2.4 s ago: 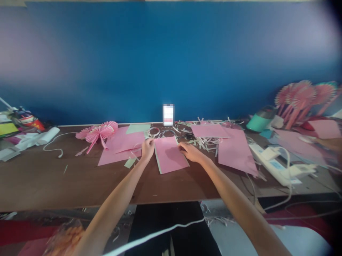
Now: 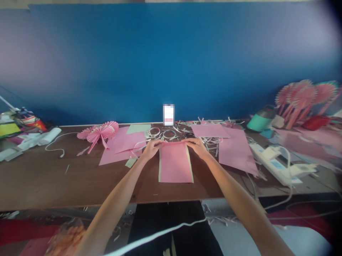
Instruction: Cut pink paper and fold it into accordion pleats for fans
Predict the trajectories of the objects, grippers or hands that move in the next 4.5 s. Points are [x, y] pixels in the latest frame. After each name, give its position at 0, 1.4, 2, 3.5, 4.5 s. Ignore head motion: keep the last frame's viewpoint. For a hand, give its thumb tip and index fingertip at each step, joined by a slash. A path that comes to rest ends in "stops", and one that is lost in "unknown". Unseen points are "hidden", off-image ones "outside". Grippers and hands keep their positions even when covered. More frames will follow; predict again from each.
pink paper sheet with pale green edges: [175, 162] [181, 169] [178, 169] [174, 171] [175, 174]
left hand: [164, 144]/[167, 142] [172, 148]/[172, 151] [171, 149]/[173, 148] [169, 149]/[171, 151] [171, 153]/[171, 153]
right hand: [187, 143]/[182, 141] [182, 146]/[177, 145] [181, 147]/[177, 141] [177, 149]/[174, 148] [176, 149]/[176, 152]

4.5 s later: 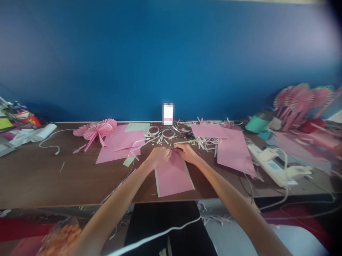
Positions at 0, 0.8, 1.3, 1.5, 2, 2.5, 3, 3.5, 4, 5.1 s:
pink paper sheet with pale green edges: [174, 174] [176, 171] [179, 167] [180, 166] [181, 167] [180, 170] [180, 173] [175, 172] [169, 168] [173, 164]
left hand: [170, 152]/[169, 152] [169, 151]/[165, 153] [166, 149]/[169, 149] [165, 149]/[170, 146] [166, 149]/[170, 150] [168, 151]/[169, 152] [168, 152]/[171, 153] [166, 150]/[166, 151] [160, 146]/[162, 148] [163, 148]/[168, 148]
right hand: [175, 149]/[174, 152] [179, 148]/[177, 151] [183, 144]/[179, 145] [183, 143]/[180, 143] [178, 148]/[177, 150] [172, 151]/[173, 153] [172, 153]/[173, 155] [175, 151]/[178, 153] [181, 149]/[184, 153] [183, 146]/[183, 148]

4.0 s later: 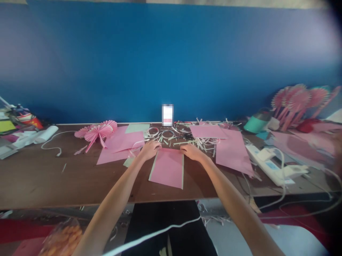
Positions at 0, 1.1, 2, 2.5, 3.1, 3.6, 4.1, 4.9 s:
pink paper sheet with pale green edges: [168, 168] [172, 165] [171, 163] [163, 162] [171, 161] [171, 166] [173, 169] [172, 169]
left hand: [160, 147]/[161, 149] [163, 148]/[167, 149] [157, 148]/[166, 145] [156, 146]/[162, 144] [158, 142]/[160, 139] [169, 150]/[172, 143] [170, 151]/[168, 150] [168, 150]/[168, 150]
right hand: [180, 149]/[183, 154] [182, 147]/[182, 149] [180, 146]/[180, 149] [181, 144]/[177, 143] [182, 143]/[179, 143] [179, 145]/[175, 145] [176, 149]/[173, 145] [176, 149]/[173, 147]

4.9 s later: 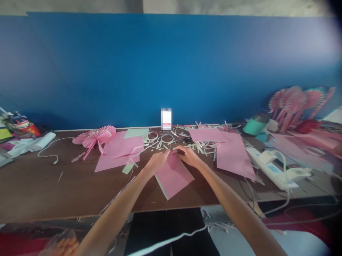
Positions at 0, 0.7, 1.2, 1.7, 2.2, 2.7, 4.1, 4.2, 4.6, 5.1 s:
pink paper sheet with pale green edges: [173, 175] [175, 177] [174, 178] [175, 179] [175, 179] [179, 170] stops
right hand: [176, 154]/[174, 152] [177, 152]/[175, 156] [177, 153]/[174, 155] [175, 154]/[175, 157] [177, 154]/[176, 156] [183, 149]/[181, 152] [178, 153]/[176, 155] stops

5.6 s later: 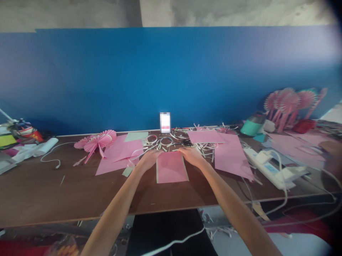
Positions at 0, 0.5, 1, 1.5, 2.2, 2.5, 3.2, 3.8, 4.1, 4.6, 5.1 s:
pink paper sheet with pale green edges: [172, 167] [172, 170] [170, 173] [170, 174] [168, 175] [166, 175] [165, 176] [168, 174] [168, 174] [167, 171] [168, 169]
left hand: [157, 156]/[164, 153] [162, 158]/[169, 154] [164, 159]/[166, 155] [168, 157]/[167, 158] [168, 156]/[168, 160] [168, 157]/[167, 160] [167, 157]/[167, 160] [167, 158]/[166, 160] [166, 158]/[166, 160] [162, 158]/[166, 158] [159, 157]/[163, 157]
right hand: [183, 152]/[178, 152] [176, 156]/[170, 155] [176, 154]/[170, 153] [177, 154]/[170, 155] [173, 156]/[171, 155] [172, 157]/[171, 159] [172, 156]/[175, 161] [174, 155]/[172, 158] [172, 158]/[170, 159] [174, 155]/[174, 159] [176, 154]/[174, 156]

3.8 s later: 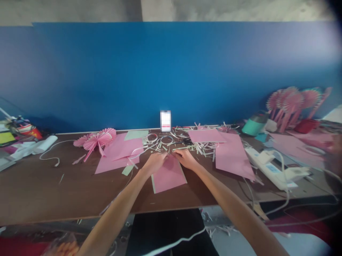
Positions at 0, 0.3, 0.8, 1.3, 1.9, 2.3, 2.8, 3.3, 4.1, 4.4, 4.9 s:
pink paper sheet with pale green edges: [169, 174] [168, 173] [168, 170] [168, 168] [171, 166] [172, 164] [175, 162] [171, 159] [166, 148] [166, 148] [168, 148]
left hand: [168, 157]/[167, 159] [167, 157]/[166, 159] [163, 157]/[167, 157] [160, 156]/[164, 156] [161, 154]/[162, 155] [154, 155]/[160, 154] [161, 151]/[163, 152] [158, 148]/[160, 147] [165, 157]/[167, 152] [164, 155]/[167, 154] [164, 155]/[168, 150]
right hand: [175, 154]/[173, 157] [173, 157]/[171, 158] [175, 154]/[175, 158] [177, 153]/[175, 155] [179, 151]/[176, 154] [180, 150]/[178, 152] [183, 148]/[181, 150] [183, 148]/[178, 147] [180, 151]/[176, 150] stops

